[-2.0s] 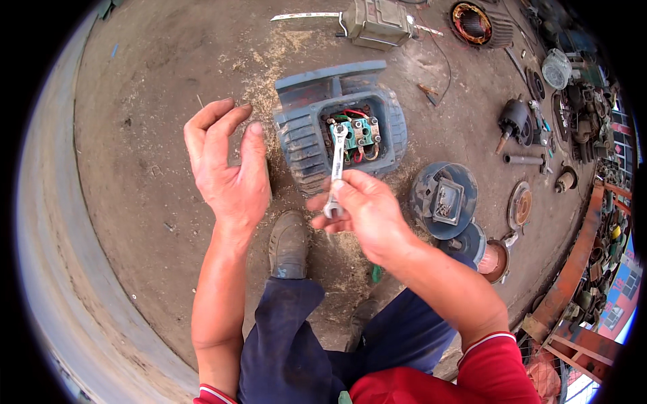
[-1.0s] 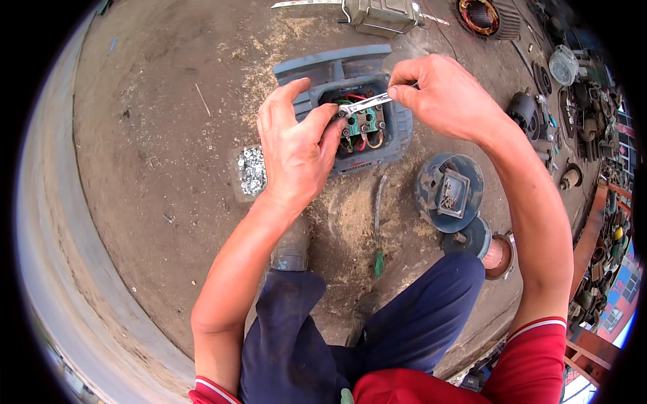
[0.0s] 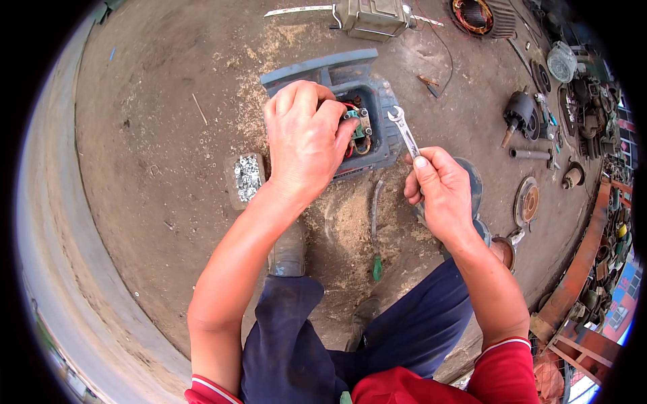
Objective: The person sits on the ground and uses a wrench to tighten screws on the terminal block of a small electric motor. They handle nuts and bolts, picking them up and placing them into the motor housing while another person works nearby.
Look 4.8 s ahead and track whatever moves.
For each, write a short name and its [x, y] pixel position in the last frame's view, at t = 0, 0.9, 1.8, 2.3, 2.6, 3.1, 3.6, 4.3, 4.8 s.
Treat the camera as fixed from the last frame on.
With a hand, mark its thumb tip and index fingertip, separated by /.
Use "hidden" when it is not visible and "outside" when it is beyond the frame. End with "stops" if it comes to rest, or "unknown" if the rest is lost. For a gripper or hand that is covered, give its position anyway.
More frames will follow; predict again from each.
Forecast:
silver wrench: [407, 136] [379, 120] [366, 148] [306, 123] [324, 136] [353, 159] [368, 85] [381, 111] [389, 129]
left hand: [345, 124]/[341, 112] [342, 128]/[340, 113] [329, 142]/[325, 122] [274, 132]/[264, 121] [358, 43]/[356, 30] [351, 217]/[365, 201] [258, 158]/[267, 137] [256, 164]/[256, 147] [246, 164]/[245, 148]
right hand: [416, 159]/[405, 163] [401, 122]/[400, 129] [374, 157]/[367, 166] [298, 130]/[286, 130] [412, 118]/[401, 107] [367, 151]/[342, 123] [356, 39]/[361, 23] [297, 144]/[300, 132] [409, 145]/[418, 142]

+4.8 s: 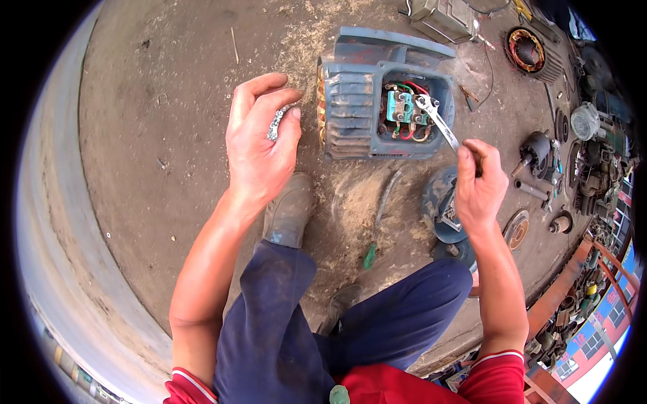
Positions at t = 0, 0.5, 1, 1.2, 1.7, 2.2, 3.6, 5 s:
silver wrench: [442, 125] [415, 73] [415, 139] [426, 133] [445, 122] hidden [456, 111] [452, 126]
left hand: [289, 112]/[295, 93] [302, 115]/[307, 97] [312, 118]/[315, 99] [306, 123]/[311, 106] [309, 123]/[314, 106] [312, 126]/[317, 110] [418, 110]/[424, 97] [341, 103]/[343, 78]
right hand: [457, 147]/[464, 147] [390, 26]/[414, 26] [386, 192]/[394, 170] [347, 124]/[370, 117] [463, 133]/[463, 136] [383, 123]/[380, 110] [476, 109]/[478, 125] [473, 131]/[470, 152]

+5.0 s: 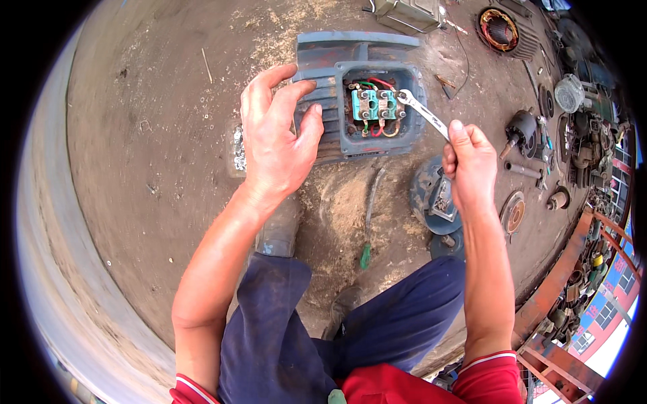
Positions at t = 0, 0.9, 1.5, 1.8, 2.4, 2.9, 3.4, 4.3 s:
silver wrench: [429, 117] [413, 130] [407, 133] [406, 124] [393, 134] [391, 136] [386, 126] [367, 254]
clear plastic box of nuts and washers: [239, 149] [239, 149] [239, 149] [239, 149] [239, 149] [239, 149] [239, 149] [218, 209]
left hand: [311, 109]/[310, 84] [372, 130]/[375, 93] [349, 130]/[350, 95] [347, 139]/[349, 100] [342, 158]/[350, 103] [340, 157]/[347, 107] [302, 157]/[286, 120] [206, 223]/[202, 219]
right hand: [450, 119]/[450, 141] [431, 139]/[432, 155] [423, 142]/[426, 148] [425, 127]/[432, 131] [402, 148]/[401, 161] [402, 149]/[398, 159] [402, 136]/[405, 144] [381, 258]/[380, 254]

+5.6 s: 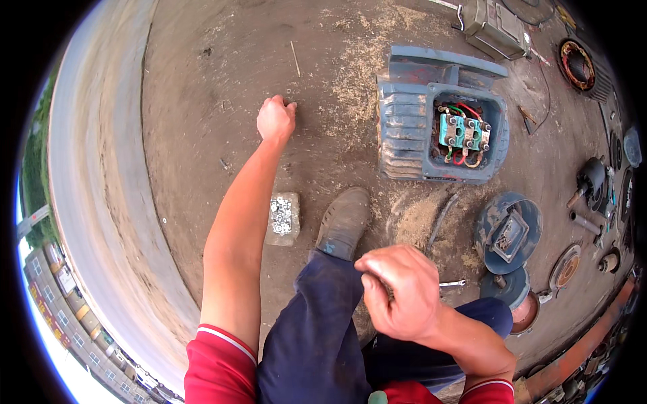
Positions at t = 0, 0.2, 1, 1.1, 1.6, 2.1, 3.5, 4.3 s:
left hand: [295, 105]/[287, 106] [297, 104]/[291, 103] [290, 100]/[282, 99] [293, 108]/[286, 107] [284, 116]/[280, 112] [285, 121]/[282, 117] [273, 111]/[271, 105] [282, 177]/[276, 181]
right hand: [366, 276]/[367, 265] [367, 241]/[368, 221] [357, 238]/[357, 226] [358, 239]/[357, 228] [351, 247]/[351, 238] [369, 264]/[368, 253] [389, 326]/[400, 320] [366, 365]/[362, 351]

